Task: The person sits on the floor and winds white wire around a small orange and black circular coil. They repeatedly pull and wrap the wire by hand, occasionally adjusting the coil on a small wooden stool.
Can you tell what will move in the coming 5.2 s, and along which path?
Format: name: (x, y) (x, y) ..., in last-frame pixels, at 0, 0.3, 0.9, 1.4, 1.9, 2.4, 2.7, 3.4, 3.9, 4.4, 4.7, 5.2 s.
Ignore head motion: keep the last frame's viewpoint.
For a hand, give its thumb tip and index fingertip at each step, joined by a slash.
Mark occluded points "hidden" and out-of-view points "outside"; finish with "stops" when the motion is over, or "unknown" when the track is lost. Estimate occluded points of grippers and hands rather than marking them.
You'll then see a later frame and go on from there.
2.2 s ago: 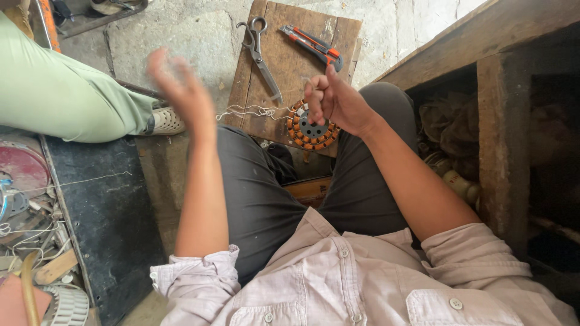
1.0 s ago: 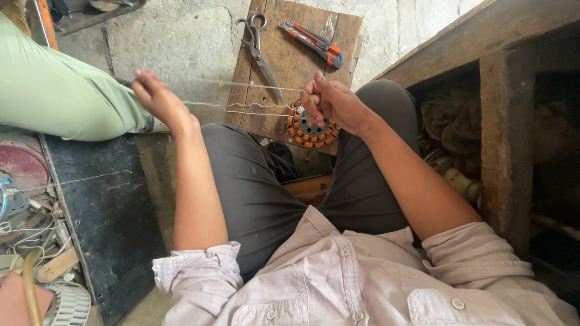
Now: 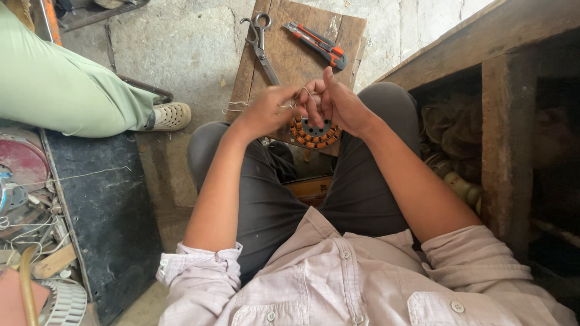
thin white wire: (299, 94) (250, 86) (251, 81) (288, 84) (302, 94) (266, 109) (286, 78) (298, 103) (301, 101) (302, 105) (302, 105) (293, 108)
left hand: (292, 97)/(291, 88) (142, 71)/(146, 64) (158, 62)/(171, 62) (254, 76)/(258, 78) (285, 93)/(285, 87) (205, 62)/(206, 56) (254, 71)/(256, 72) (294, 107)/(292, 101) (298, 112)/(296, 109) (296, 109)/(294, 98) (300, 115)/(297, 110) (295, 103)/(290, 98)
right hand: (332, 68)/(304, 101) (335, 67)/(304, 98) (335, 69)/(303, 98) (333, 68)/(301, 98) (330, 72)/(301, 100) (330, 71)/(312, 101) (329, 71)/(311, 101) (307, 90)/(307, 93) (305, 99)/(311, 96) (308, 103)/(313, 99) (308, 103)/(312, 97) (300, 130)/(303, 111)

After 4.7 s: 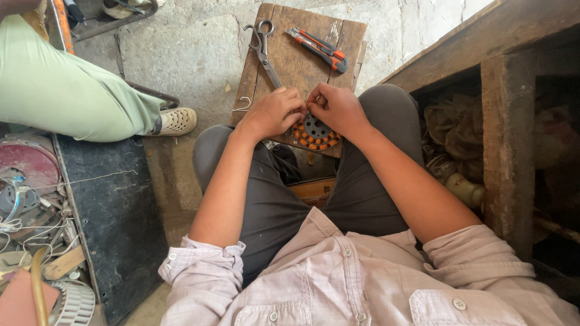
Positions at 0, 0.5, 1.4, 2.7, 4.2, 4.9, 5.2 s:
thin white wire: (304, 108) (296, 110) (308, 104) (263, 85) (242, 96) (270, 91) (308, 89)
left hand: (302, 117)/(299, 113) (298, 106)/(293, 101) (305, 111)/(297, 106) (240, 59)/(234, 59) (160, 66)/(178, 60) (203, 97)/(180, 78) (290, 91)/(291, 67)
right hand: (311, 106)/(314, 100) (303, 132)/(305, 114) (317, 86)/(310, 110) (326, 84)/(298, 118) (376, 62)/(324, 82) (349, 60)/(302, 76) (347, 60)/(307, 98)

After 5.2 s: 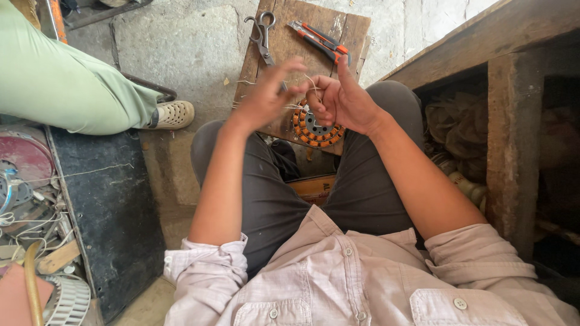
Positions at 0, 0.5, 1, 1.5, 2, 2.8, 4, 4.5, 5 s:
thin white wire: (310, 83) (271, 69) (248, 78) (309, 99) (261, 70) (314, 96) (315, 86) (249, 71) (311, 89)
left hand: (291, 85)/(292, 61) (175, 40)/(193, 60) (139, 60)/(161, 76) (298, 85)/(302, 68) (172, 42)/(187, 64) (311, 91)/(304, 87) (304, 87)/(303, 90) (161, 49)/(180, 59) (298, 84)/(300, 89)
right hand: (350, 55)/(309, 93) (357, 56)/(321, 101) (368, 59)/(330, 104) (327, 78)/(317, 98) (335, 65)/(322, 98) (320, 77)/(312, 94) (324, 75)/(310, 92) (341, 71)/(312, 97) (322, 79)/(310, 98)

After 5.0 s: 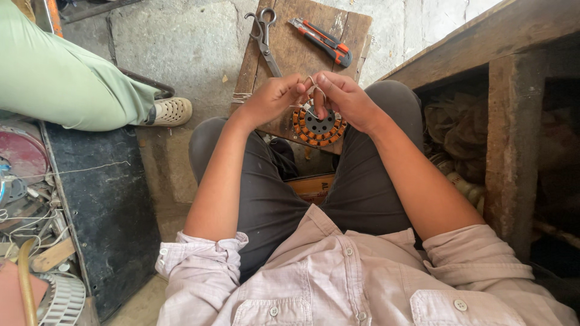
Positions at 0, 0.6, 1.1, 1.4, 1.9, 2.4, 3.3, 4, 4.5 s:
orange and black circular coil: (319, 121) (319, 121) (319, 121) (319, 121) (319, 121) (319, 121) (316, 122) (314, 122) (306, 128)
thin white wire: (311, 87) (264, 70) (281, 74) (248, 75) (279, 75) (273, 105) (291, 106) (288, 117) (238, 113)
left hand: (298, 82)/(300, 88) (182, 40)/(172, 45) (243, 53)/(251, 57) (163, 51)/(169, 56) (243, 58)/(250, 75) (238, 55)/(236, 41) (287, 94)/(288, 89) (290, 120)/(289, 113) (293, 122)/(293, 105)
right hand: (322, 77)/(310, 96) (333, 72)/(315, 91) (324, 70)/(318, 103) (330, 81)/(314, 99) (316, 88)/(308, 102) (313, 93)/(304, 103) (308, 114)/(313, 110) (304, 118)/(307, 112) (297, 122)/(301, 114)

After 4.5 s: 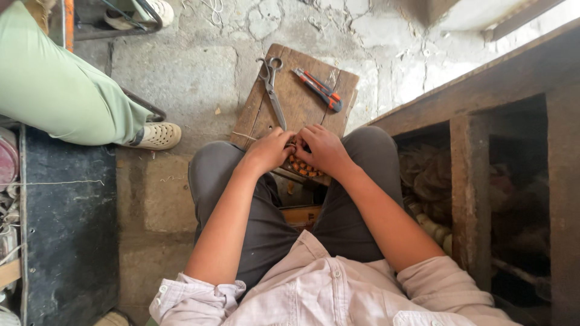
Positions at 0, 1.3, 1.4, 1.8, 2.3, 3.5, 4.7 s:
orange and black circular coil: (306, 156) (308, 155) (308, 155) (310, 153) (311, 154) (317, 151) (317, 151)
thin white wire: (245, 137) (245, 137) (246, 137) (247, 135) (249, 135) (276, 97) (272, 105)
left hand: (292, 150)/(293, 135) (294, 157)/(296, 148) (293, 155)/(294, 148) (294, 147)/(292, 144) (295, 149)/(293, 142) (208, 88)/(226, 98) (196, 88)/(189, 89)
right hand: (298, 150)/(303, 143) (305, 160)/(309, 154) (304, 159)/(309, 152) (302, 155)/(308, 149) (302, 154)/(306, 148) (369, 103)/(337, 116) (343, 110)/(335, 125)

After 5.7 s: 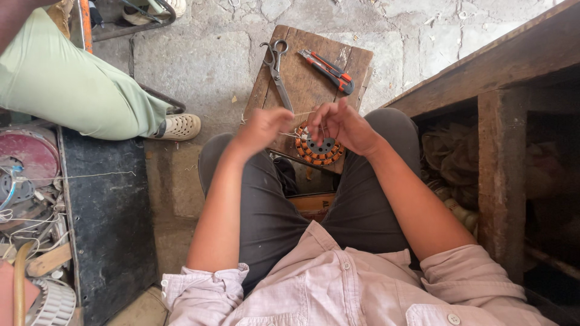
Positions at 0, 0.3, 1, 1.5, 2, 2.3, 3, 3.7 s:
thin white wire: (299, 115) (258, 113) (266, 118) (252, 112) (261, 101) (298, 132) (303, 130) (298, 108)
left hand: (283, 117)/(288, 117) (168, 90)/(179, 87) (210, 84)/(204, 76) (163, 94)/(173, 87) (203, 85)/(213, 87) (290, 117)/(294, 112) (290, 116)/(293, 114) (276, 106)/(279, 106)

